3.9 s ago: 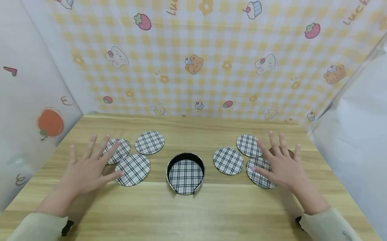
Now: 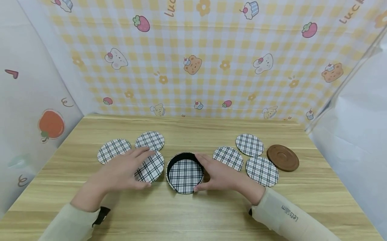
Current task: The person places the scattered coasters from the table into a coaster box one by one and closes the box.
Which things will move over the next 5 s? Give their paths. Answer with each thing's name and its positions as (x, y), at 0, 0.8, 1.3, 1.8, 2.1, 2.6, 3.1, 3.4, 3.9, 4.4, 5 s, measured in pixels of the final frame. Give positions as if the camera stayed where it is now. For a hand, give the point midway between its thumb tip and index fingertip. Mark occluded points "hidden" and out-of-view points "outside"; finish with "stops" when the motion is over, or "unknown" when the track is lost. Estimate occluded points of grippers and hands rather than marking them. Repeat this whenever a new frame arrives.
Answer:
round black-and-white plaid coaster: (147, 167) (173, 168) (183, 169) (187, 171) (188, 172) stops
left hand: (150, 168) (175, 170) (185, 172) (189, 174) (190, 175) (187, 173) (165, 162) (153, 157) (143, 147) (146, 143) (147, 144)

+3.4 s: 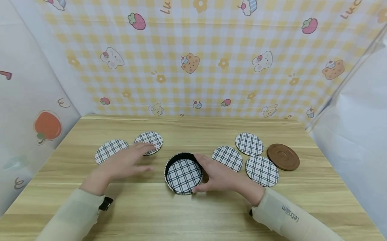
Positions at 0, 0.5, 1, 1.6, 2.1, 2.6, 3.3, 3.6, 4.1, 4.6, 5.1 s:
round black-and-white plaid coaster: (149, 142) (149, 142) (148, 143) (149, 144) (150, 147) (151, 152) (152, 155) (156, 157) (165, 162) (174, 167) (180, 170)
left hand: (151, 158) (140, 148) (143, 144) (145, 144) (145, 148) (147, 153) (147, 157) (151, 159) (160, 164) (168, 169) (175, 171)

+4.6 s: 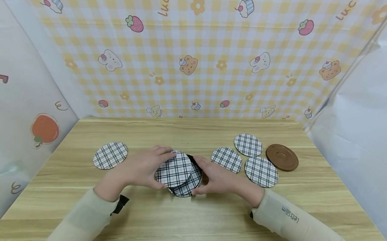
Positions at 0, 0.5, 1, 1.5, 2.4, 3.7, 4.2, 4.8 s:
round black-and-white plaid coaster: (174, 169) (180, 171) (183, 174) stops
left hand: (168, 171) (175, 173) (178, 175) (179, 175) (174, 170) (106, 159) (100, 158) (107, 156)

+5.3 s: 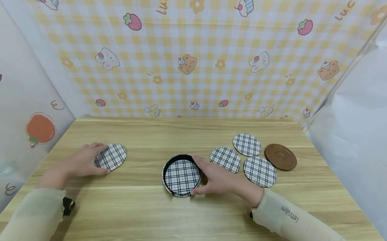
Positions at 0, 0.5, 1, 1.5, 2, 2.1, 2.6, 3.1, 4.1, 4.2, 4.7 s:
round black-and-white plaid coaster: (110, 157) (111, 161) (117, 163) (124, 163) (131, 163) (133, 163) (144, 164) (158, 166) (180, 172) (181, 173) (183, 174)
left hand: (105, 159) (107, 163) (113, 165) (120, 166) (127, 166) (129, 166) (139, 166) (153, 168) (175, 175) (176, 175) (179, 176)

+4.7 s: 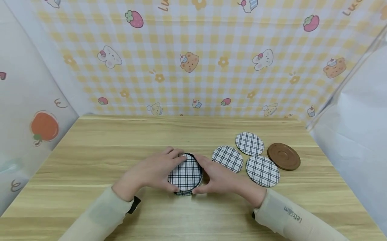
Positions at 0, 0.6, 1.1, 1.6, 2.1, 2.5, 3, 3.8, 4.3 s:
right hand: (190, 172) (190, 172) (190, 172) (192, 171) (216, 163) (225, 161) stops

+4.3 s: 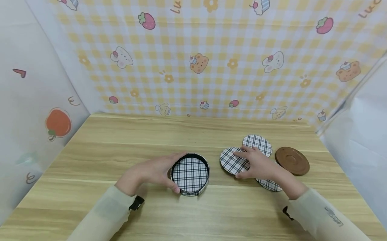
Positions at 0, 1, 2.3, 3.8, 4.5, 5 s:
round black-and-white plaid coaster: (235, 161) (221, 163) (190, 173) stops
right hand: (233, 165) (218, 167) (189, 179) (216, 172) (256, 168) (267, 176)

